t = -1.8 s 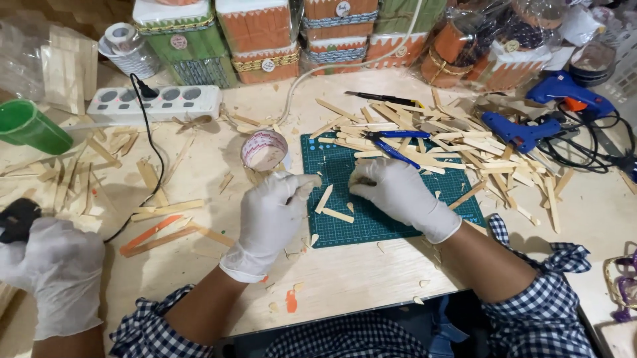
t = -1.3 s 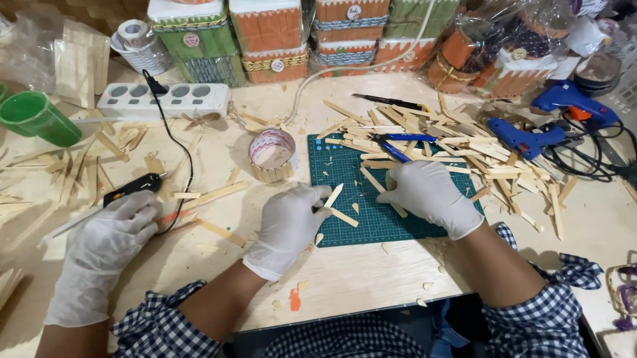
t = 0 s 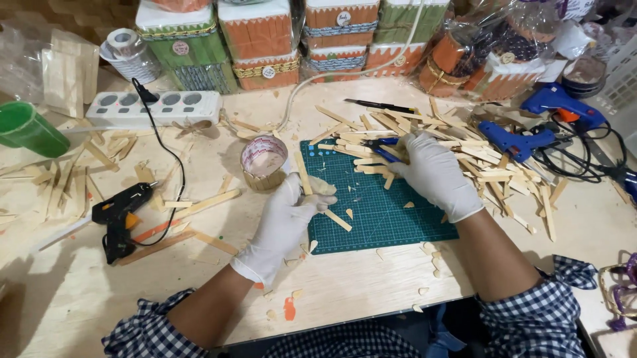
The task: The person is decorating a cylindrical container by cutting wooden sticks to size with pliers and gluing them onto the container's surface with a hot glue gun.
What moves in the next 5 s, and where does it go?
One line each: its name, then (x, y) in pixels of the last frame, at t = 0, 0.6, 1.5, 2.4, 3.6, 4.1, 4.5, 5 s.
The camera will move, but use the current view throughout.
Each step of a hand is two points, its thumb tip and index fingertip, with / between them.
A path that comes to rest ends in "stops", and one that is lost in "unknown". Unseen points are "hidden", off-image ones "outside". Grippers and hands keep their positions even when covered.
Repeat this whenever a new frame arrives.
blue-handled cutting pliers: (383, 147) (430, 104) (456, 100) (411, 130) (367, 162) (366, 165) stops
cylindrical container covered with sticks: (265, 163) (265, 163) (316, 152) stops
long flat wooden stick: (304, 175) (311, 183) (317, 163) (289, 119) (341, 163) stops
left hand: (317, 197)/(321, 188) (324, 196)/(321, 188) (308, 175)/(315, 157) (287, 124)/(305, 125) (341, 169)/(344, 153) stops
right hand: (393, 169)/(402, 151) (419, 113)/(432, 100) (458, 101)/(455, 96) (414, 122)/(386, 125) (369, 165)/(360, 163) (365, 168)/(361, 173) (363, 169)/(360, 170) (363, 172)/(361, 177)

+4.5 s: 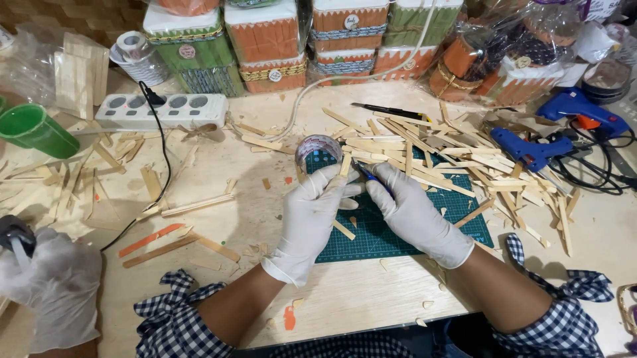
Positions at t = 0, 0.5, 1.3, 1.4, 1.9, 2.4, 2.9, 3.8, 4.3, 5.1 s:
right hand: (366, 178)/(363, 178) (366, 180)/(364, 185) (366, 181)/(366, 192) (366, 181)/(369, 193) (366, 183)/(372, 189) (368, 182)/(366, 190) (368, 180)/(367, 187) (369, 183)/(368, 186) (369, 183)/(373, 192) (367, 186)/(362, 191)

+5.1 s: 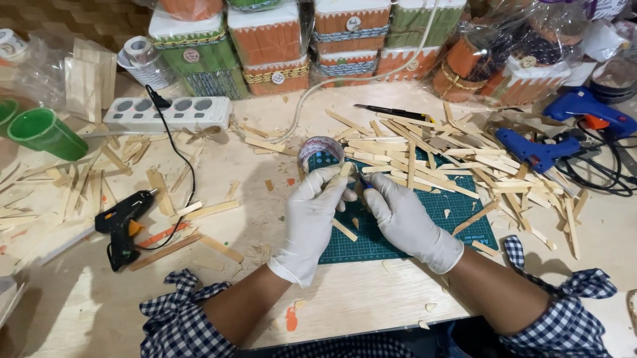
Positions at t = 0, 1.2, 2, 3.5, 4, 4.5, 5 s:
blue-handled cutting pliers: (364, 182) (363, 181) (363, 185) (364, 183) (364, 185) (379, 174) (386, 167)
left hand: (343, 177)/(348, 168) (346, 179)/(347, 165) (347, 188)/(344, 172) (349, 186)/(347, 170) (352, 191)/(350, 176) (349, 180)/(345, 169) (319, 160)/(318, 155)
right hand: (368, 187)/(364, 192) (367, 189)/(367, 192) (368, 192)/(370, 197) (366, 190)/(366, 191) (371, 188)/(370, 196) (365, 185)/(364, 197) (365, 175)/(358, 179)

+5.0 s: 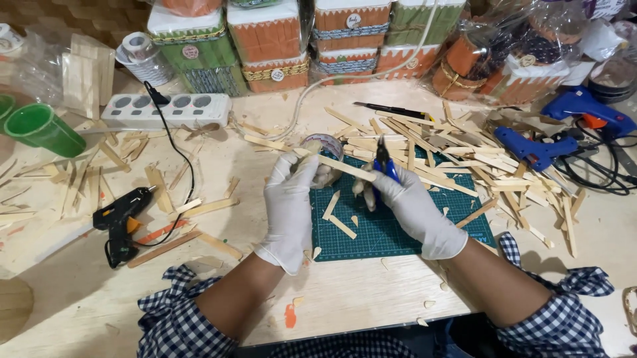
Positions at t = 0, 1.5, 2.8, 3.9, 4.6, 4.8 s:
blue-handled cutting pliers: (384, 164) (415, 150) (398, 173) (365, 175) (366, 170) (361, 176)
long flat wooden stick: (335, 164) (361, 147) (370, 182) (335, 181) stops
right hand: (364, 172)/(356, 176) (391, 155)/(390, 149) (367, 183)/(370, 177) (369, 182)/(361, 177) (370, 180)/(369, 183) (366, 182)/(366, 184)

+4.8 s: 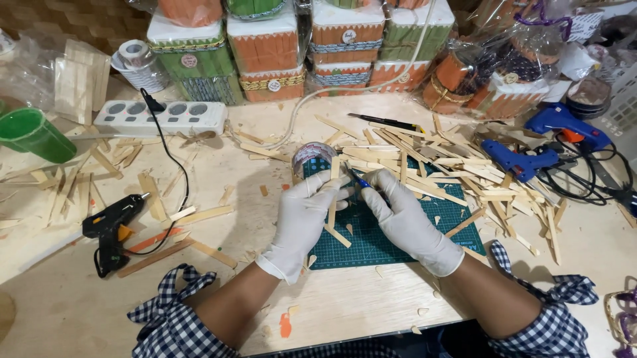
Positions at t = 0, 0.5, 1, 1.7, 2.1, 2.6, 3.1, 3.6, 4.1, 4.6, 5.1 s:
blue-handled cutting pliers: (360, 183) (364, 185) (364, 187) (366, 190) (369, 191) (369, 193) (362, 186) (365, 190) (368, 190) (366, 175) (364, 192)
long flat wooden stick: (333, 191) (336, 192) (336, 193) (337, 197) (339, 199) (341, 202) (339, 200) (338, 200) (342, 203) (340, 182) (334, 181)
left hand: (339, 186)/(339, 167) (345, 187)/(342, 170) (346, 186)/(342, 171) (349, 190)/(344, 173) (348, 192)/(345, 178) (351, 193)/(349, 180) (350, 190)/(349, 176) (346, 187)/(347, 176) (350, 195)/(350, 181) (344, 189)/(348, 176) (338, 181)/(341, 175)

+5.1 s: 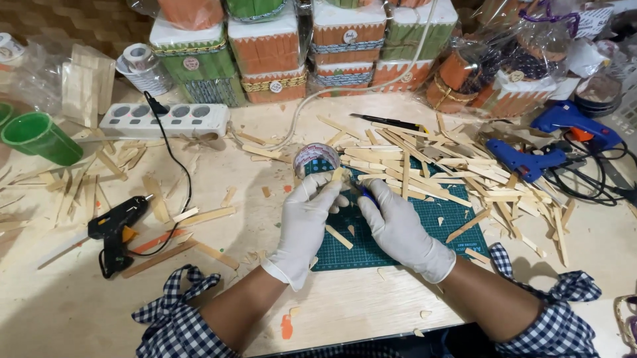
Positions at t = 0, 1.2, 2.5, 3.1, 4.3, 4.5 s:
blue-handled cutting pliers: (365, 193) (360, 191) (377, 182) (390, 203) (393, 178) (395, 173)
long flat wooden stick: (335, 182) (340, 184) (372, 223) stops
left hand: (339, 183)/(342, 176) (340, 190)/(342, 180) (348, 198)/(343, 157) (390, 182)/(381, 133) (421, 203)/(366, 118) (415, 194)/(360, 114)
right hand: (362, 196)/(360, 194) (358, 199)/(355, 190) (357, 194)/(360, 183) (357, 208)/(371, 198) (369, 183)/(370, 180) (360, 182)/(366, 183)

